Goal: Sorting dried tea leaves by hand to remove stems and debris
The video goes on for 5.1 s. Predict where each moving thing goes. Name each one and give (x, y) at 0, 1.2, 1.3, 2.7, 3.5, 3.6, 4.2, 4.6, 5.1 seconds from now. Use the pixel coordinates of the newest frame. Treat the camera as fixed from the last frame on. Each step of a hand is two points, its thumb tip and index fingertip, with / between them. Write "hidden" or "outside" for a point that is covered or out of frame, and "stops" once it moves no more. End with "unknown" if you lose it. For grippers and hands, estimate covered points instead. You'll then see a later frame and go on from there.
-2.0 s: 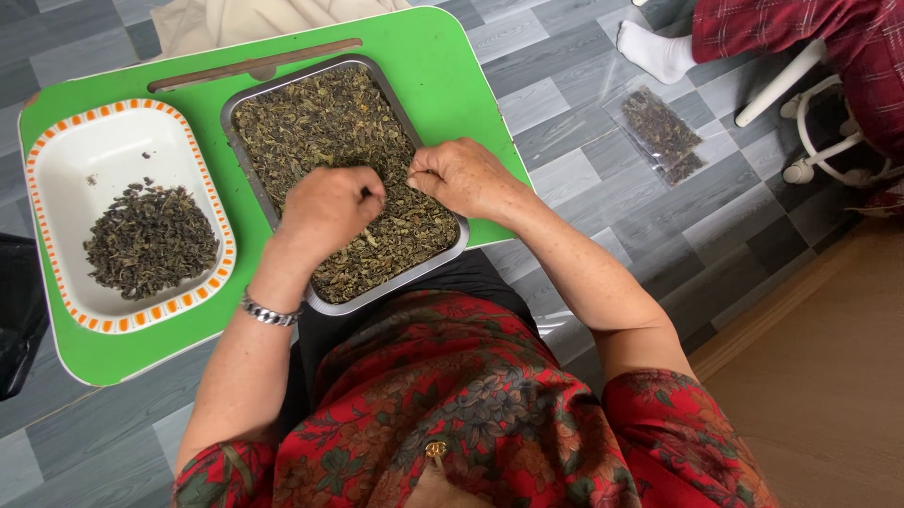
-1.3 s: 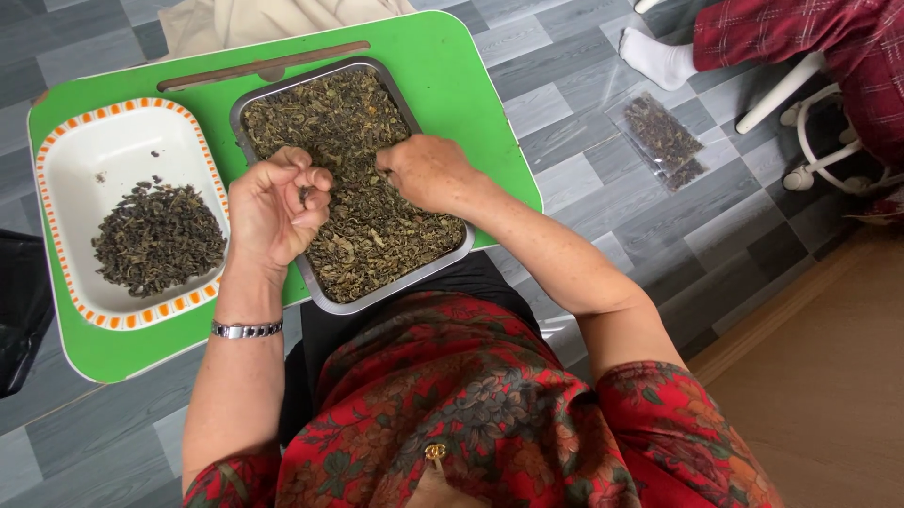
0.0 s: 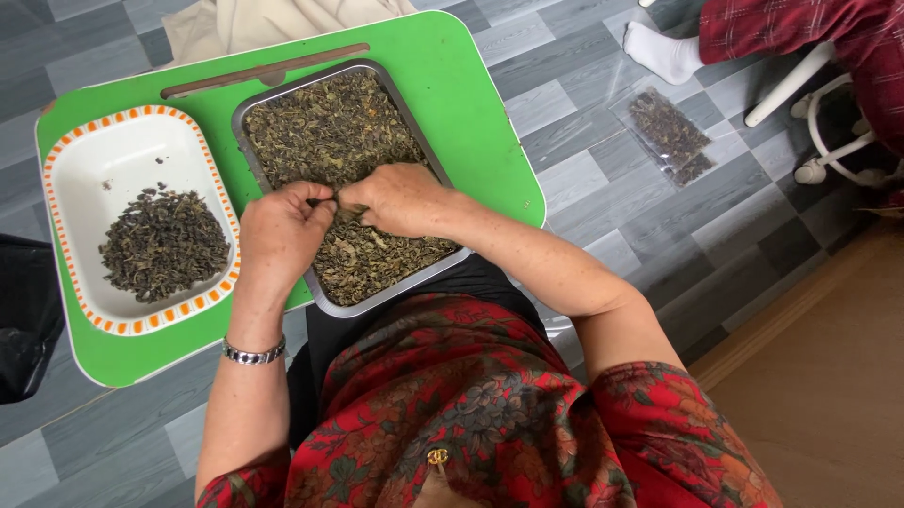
left hand: (327, 208)/(330, 197) (341, 207)/(348, 201) (354, 209)/(363, 205) (333, 206)/(338, 200) (342, 211)/(349, 204) (343, 213)/(351, 207) (341, 212)/(349, 206) (378, 211)/(380, 206) (362, 195)/(364, 195)
right hand: (363, 216)/(342, 211) (383, 169)/(380, 179) (384, 164)/(385, 181) (392, 194)/(380, 197) (389, 199)/(374, 197) (394, 197)/(380, 195) (383, 198)/(378, 205) (389, 171)/(389, 187) (407, 164)/(393, 160)

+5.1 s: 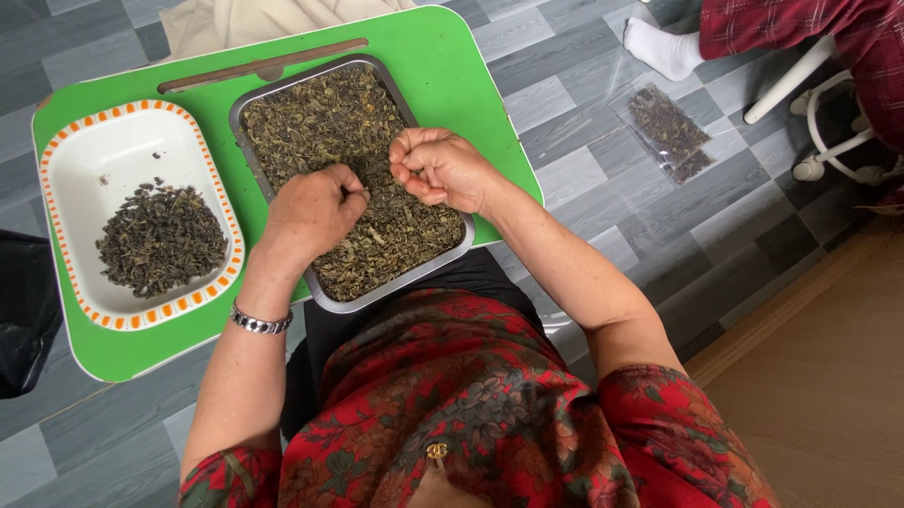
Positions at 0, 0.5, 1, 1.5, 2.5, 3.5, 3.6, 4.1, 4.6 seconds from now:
small bunch of dark tea bits: hidden hidden hidden hidden (349, 187) (332, 204) (283, 208) hidden hidden
left hand: (357, 192)/(359, 192) (339, 173)/(347, 179) (349, 172)/(351, 189) (368, 175)/(373, 189) (318, 155)/(333, 149) (294, 172)/(307, 158) (233, 178)/(239, 167) (64, 215)/(85, 227) (69, 233)/(75, 197)
right hand: (402, 161)/(388, 157) (395, 141)/(389, 149) (405, 157)/(397, 158) (379, 179)/(375, 169) (389, 113)/(369, 116) (385, 215)/(376, 110) (447, 154)/(429, 93) (499, 132)/(480, 132) (485, 138)/(466, 143)

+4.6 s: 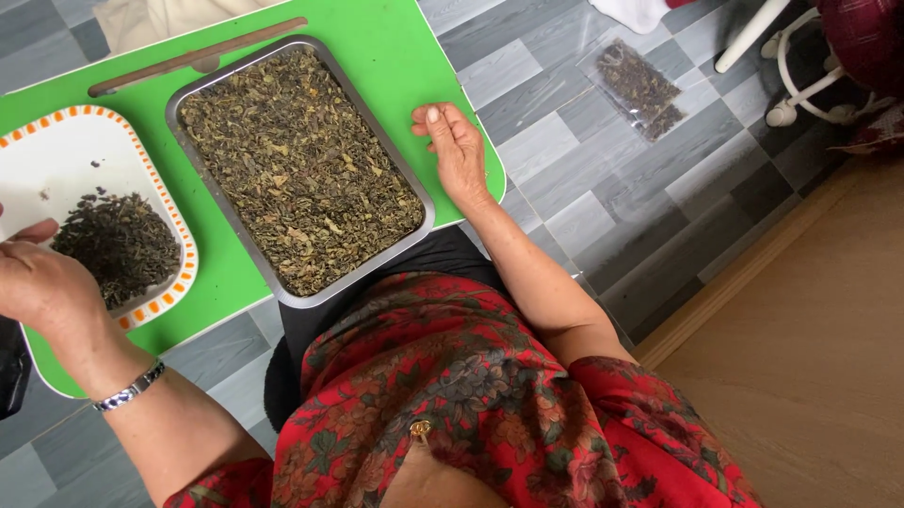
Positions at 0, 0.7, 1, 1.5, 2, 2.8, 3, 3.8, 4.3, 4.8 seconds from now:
left hand: (7, 252)/(8, 214) (100, 198)/(78, 157) (310, 184)/(316, 180) (326, 198)/(324, 196) (327, 197)/(329, 199) (74, 34)/outside (132, 7)/outside (125, 13)/outside (311, 154)/(316, 152) (348, 195)/(344, 178)
right hand: (432, 111)/(415, 118) (427, 114)/(412, 121) (426, 114)/(409, 122) (428, 113)/(410, 121) (426, 114)/(410, 121) (423, 117)/(409, 126) (423, 117)/(408, 126) (423, 117)/(407, 128) (378, 153)/(377, 153) (367, 182)/(364, 167)

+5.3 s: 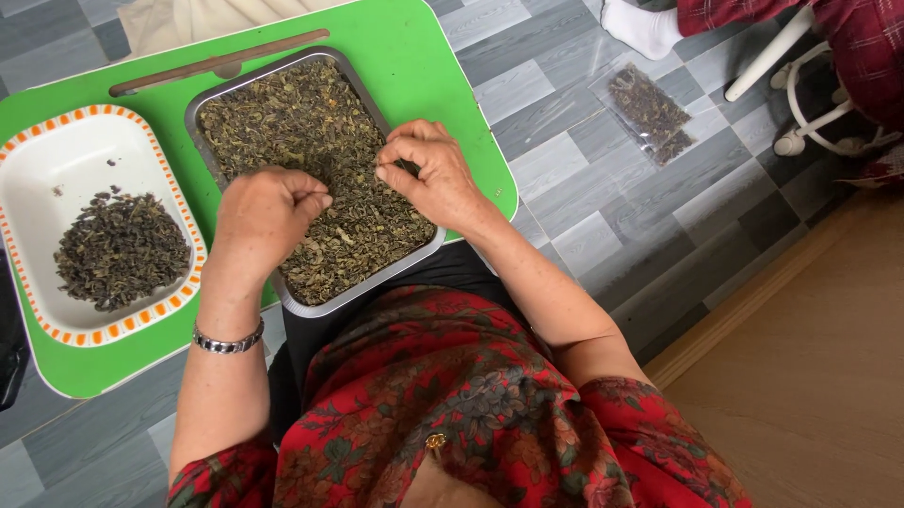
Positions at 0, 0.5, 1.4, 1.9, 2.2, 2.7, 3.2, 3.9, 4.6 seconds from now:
small bunch of tea stems and leaves: hidden hidden (326, 174) (334, 188) (318, 179) (273, 179) (288, 185) (235, 179) (252, 184)
left hand: (320, 191)/(324, 194) (341, 184)/(347, 170) (321, 189)/(322, 190) (336, 194)/(334, 191) (318, 187)/(315, 185) (272, 191)/(269, 171) (286, 196)/(285, 171) (242, 189)/(237, 176) (261, 194)/(258, 165)
right hand: (377, 172)/(377, 171) (365, 177)/(366, 181) (362, 175)/(333, 152) (338, 186)/(341, 191) (355, 176)/(351, 176) (346, 176)/(336, 163) (360, 184)/(349, 180) (341, 167)/(338, 169) (338, 171)/(340, 178)

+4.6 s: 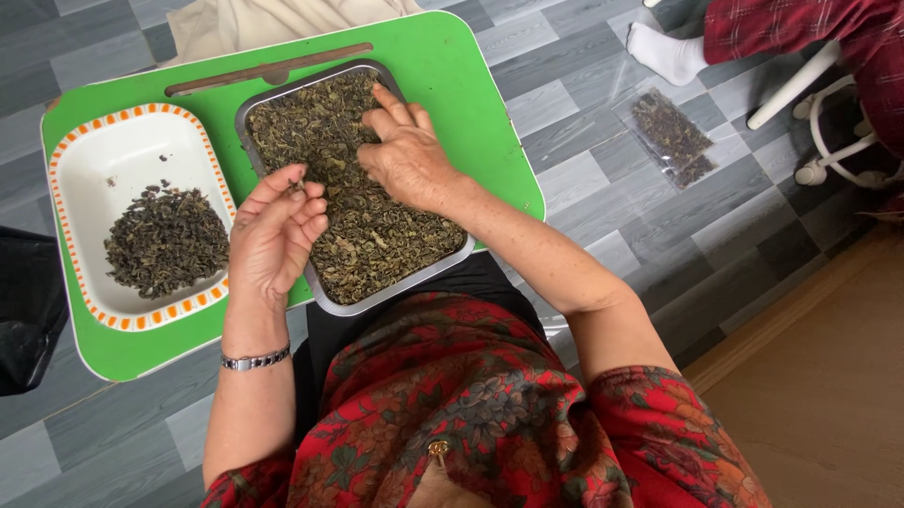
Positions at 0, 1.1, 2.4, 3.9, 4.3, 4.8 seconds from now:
left hand: (305, 194)/(304, 167) (357, 182)/(365, 176) (367, 178)/(372, 176) (329, 157)/(333, 161) (330, 168)/(337, 158) (360, 175)/(365, 172)
right hand: (375, 177)/(376, 184) (402, 191)/(400, 196) (413, 189)/(406, 194) (384, 165)/(378, 158) (378, 162)/(366, 156) (386, 156)/(382, 153)

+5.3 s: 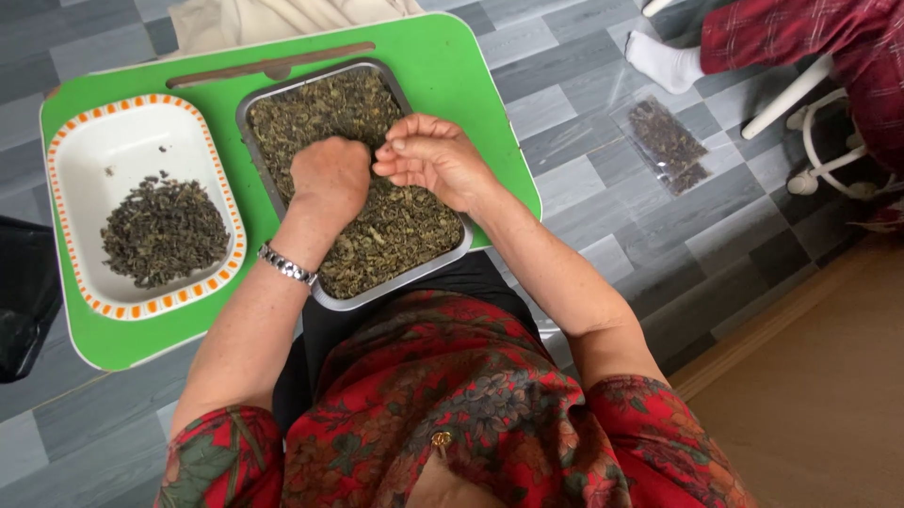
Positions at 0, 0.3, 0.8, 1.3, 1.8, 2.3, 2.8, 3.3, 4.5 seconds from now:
small bunch of tea stems and leaves: hidden hidden hidden hidden hidden (271, 181) (255, 194) hidden hidden
left hand: (350, 167)/(352, 176) (363, 165)/(365, 167) (354, 152)/(356, 158) (361, 155)/(361, 164) (325, 130)/(336, 141) (276, 164)/(281, 147) (258, 167)/(268, 152) (278, 175)/(287, 167) (295, 202)/(301, 191)
right hand: (392, 142)/(390, 137) (410, 152)/(405, 141) (369, 161)/(366, 162) (361, 187)/(359, 175) (378, 161)/(373, 164) (394, 175)/(381, 176) (379, 170)/(375, 181) (374, 199)/(372, 205) (369, 183)/(353, 175)

